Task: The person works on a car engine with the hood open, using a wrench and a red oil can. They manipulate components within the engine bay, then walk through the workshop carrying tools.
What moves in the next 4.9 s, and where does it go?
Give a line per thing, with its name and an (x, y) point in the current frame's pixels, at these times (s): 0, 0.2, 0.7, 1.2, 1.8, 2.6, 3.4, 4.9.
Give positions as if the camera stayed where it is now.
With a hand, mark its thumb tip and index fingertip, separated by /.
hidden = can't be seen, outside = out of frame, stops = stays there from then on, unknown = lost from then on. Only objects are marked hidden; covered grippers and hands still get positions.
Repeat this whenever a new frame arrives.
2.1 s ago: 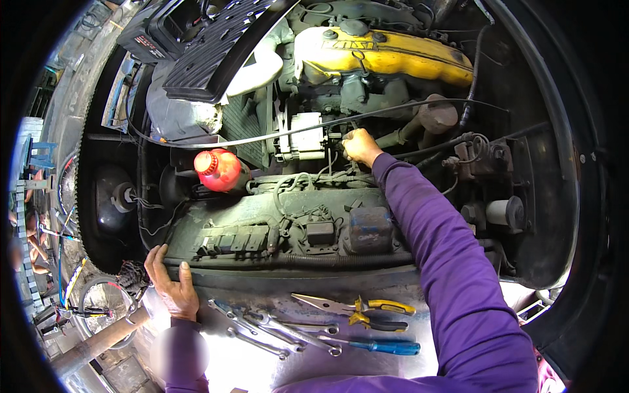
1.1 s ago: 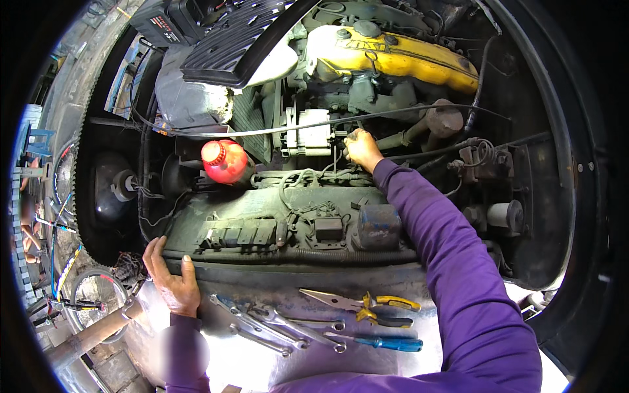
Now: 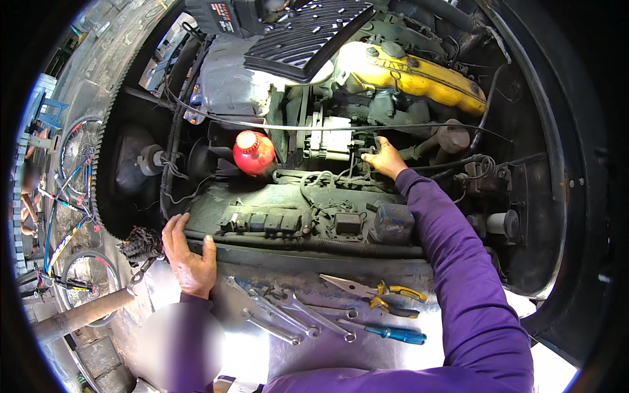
silver combination wrench: (320, 318) (320, 318) (320, 318) (318, 311) (475, 199) (388, 145) (396, 149) hidden
left hand: (204, 239)/(185, 215) (207, 237)/(186, 213) (220, 238)/(206, 224) (220, 235)/(208, 223) (332, 211)/(334, 185) (366, 170)/(370, 152) (365, 159)/(370, 149) (361, 175)/(363, 169)
right hand: (364, 154)/(376, 139) (379, 160)/(391, 144) (352, 345)/(353, 336) (338, 333)/(343, 328) (452, 205)/(445, 207) (380, 137)/(380, 147) (395, 144)/(396, 144) (382, 195)/(382, 188)

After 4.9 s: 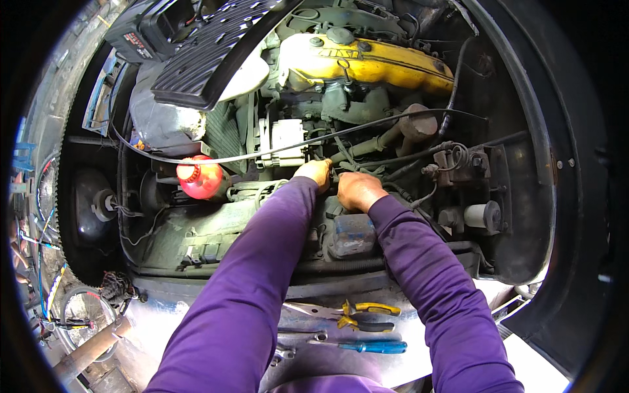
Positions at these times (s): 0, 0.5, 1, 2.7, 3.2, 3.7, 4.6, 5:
silver combination wrench: hidden hidden (366, 180) (405, 227) hidden hidden hidden hidden
small dark metal fitting: hidden hidden hidden hidden (292, 98) (275, 100) (275, 107) (275, 107)
left hand: (324, 175)/(326, 168) (331, 178)/(324, 164) (346, 186)/(331, 178) (356, 317)/(330, 270) (304, 97)/(295, 83) (281, 103)/(275, 88) (283, 105)/(279, 90) (285, 105)/(280, 90)
right hand: (346, 196)/(347, 188) (347, 185)/(348, 178) (379, 188)/(374, 178) (384, 219)/(382, 210) (322, 146)/(321, 149) (330, 147)/(324, 150) (316, 148)/(319, 148) (316, 154)/(318, 153)

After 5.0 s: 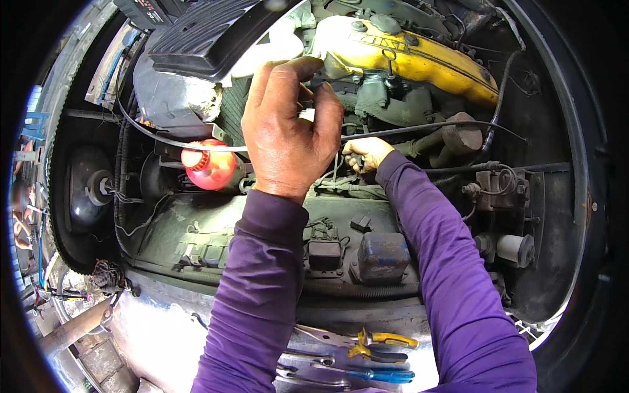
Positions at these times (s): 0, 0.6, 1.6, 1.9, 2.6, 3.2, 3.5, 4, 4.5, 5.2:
left hand: (323, 89)/(319, 68) (327, 89)/(322, 69) (334, 93)/(331, 73) (331, 91)/(327, 71) (330, 88)/(322, 70) (321, 84)/(312, 67) (323, 86)/(315, 70) (330, 89)/(324, 73) (327, 87)/(321, 73) (326, 87)/(318, 75)
right hand: (342, 150)/(345, 151) (344, 131)/(350, 136) (344, 149)/(346, 152) (341, 140)/(342, 145) (343, 163)/(345, 157) (348, 160)/(346, 153) (349, 152)/(353, 154) (341, 151)/(342, 153) (350, 159)/(347, 157) (347, 145)/(351, 145)

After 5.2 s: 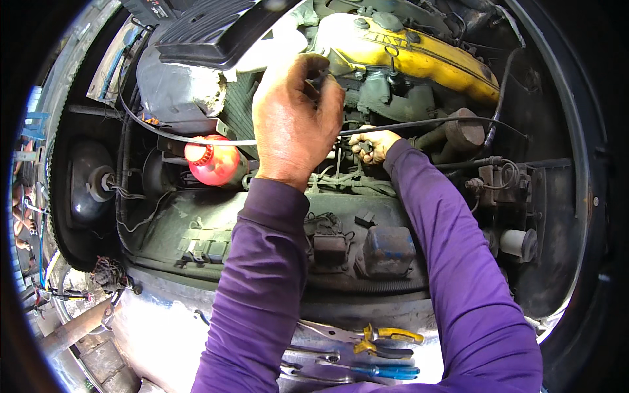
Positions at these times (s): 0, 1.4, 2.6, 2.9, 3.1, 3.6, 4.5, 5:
silver combination wrench: hidden hidden outside (150, 375) (146, 359) (94, 265) (97, 197) (98, 115)
small dark metal fitting: (316, 83) (360, 93) hidden hidden (176, 339) (134, 321) (73, 225) hidden
left hand: (331, 81)/(323, 70) (361, 108)/(348, 81) (239, 376)/(236, 372) (205, 361)/(209, 360) (179, 341)/(182, 338) (135, 322)/(137, 321) (71, 225)/(75, 225) (63, 154)/(66, 155)
right hand: (350, 141)/(353, 142) (398, 166)/(392, 162) outside (156, 385)/(155, 375) (148, 367)/(149, 357) (93, 272)/(95, 263) (93, 204)/(101, 201) (93, 124)/(98, 123)

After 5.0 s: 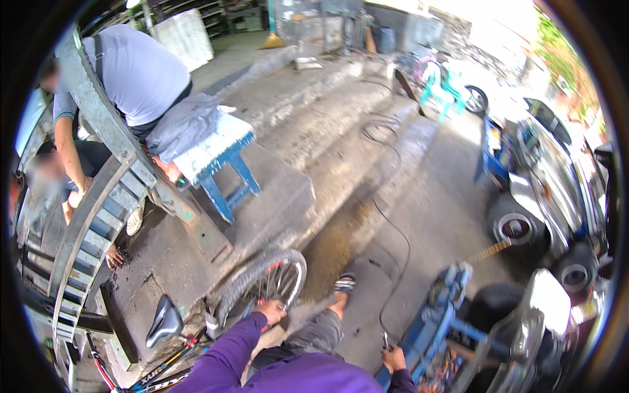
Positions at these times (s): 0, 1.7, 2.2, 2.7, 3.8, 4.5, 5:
silver combination wrench: (386, 343) hidden (325, 63) (295, 41) hidden (248, 13) (218, 18)
left hand: (285, 315)/(282, 312) (300, 139)/(296, 150) (249, 81)/(249, 87) (220, 72)/(220, 75) (199, 36)/(198, 39) (207, 11)/(206, 14) (195, 12)/(193, 15)
right hand: (382, 353)/(385, 353) (353, 108)/(352, 109) (327, 64)/(329, 66) (295, 40)/(299, 42) (261, 17)/(264, 18) (249, 13)/(250, 13) (218, 20)/(220, 20)

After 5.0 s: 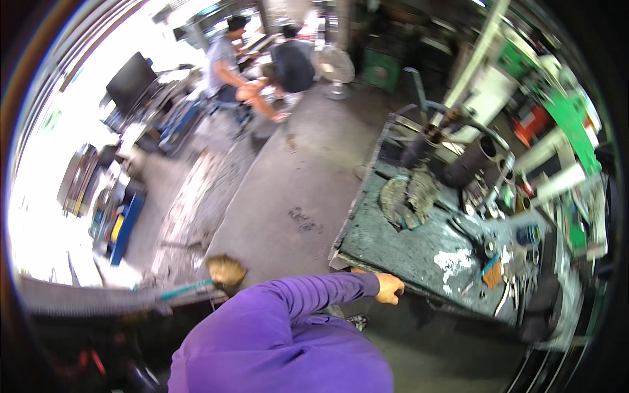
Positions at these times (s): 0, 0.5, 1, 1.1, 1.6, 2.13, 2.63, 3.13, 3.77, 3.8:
silver combination wrench: (364, 363) (447, 327) (407, 369) (405, 380) outside hidden hidden hidden hidden hidden
small dark metal fitting: hidden hidden (385, 311) (404, 318) hidden hidden hidden hidden hidden hidden
left hand: (394, 303)/(398, 294) (358, 312)/(356, 300) (388, 324)/(388, 310) (405, 331)/(405, 317) (468, 387)/(471, 379) (508, 391)/(509, 387) (514, 373)/(514, 366) (542, 368)/(544, 362) (567, 344)/(570, 339) (566, 344)/(570, 339)
right hand: (383, 375)/(379, 377) (440, 332)/(441, 333) (400, 370)/(399, 374) (399, 380)/(396, 384) outside outside outside outside (512, 386)/(511, 385) (515, 383)/(513, 382)

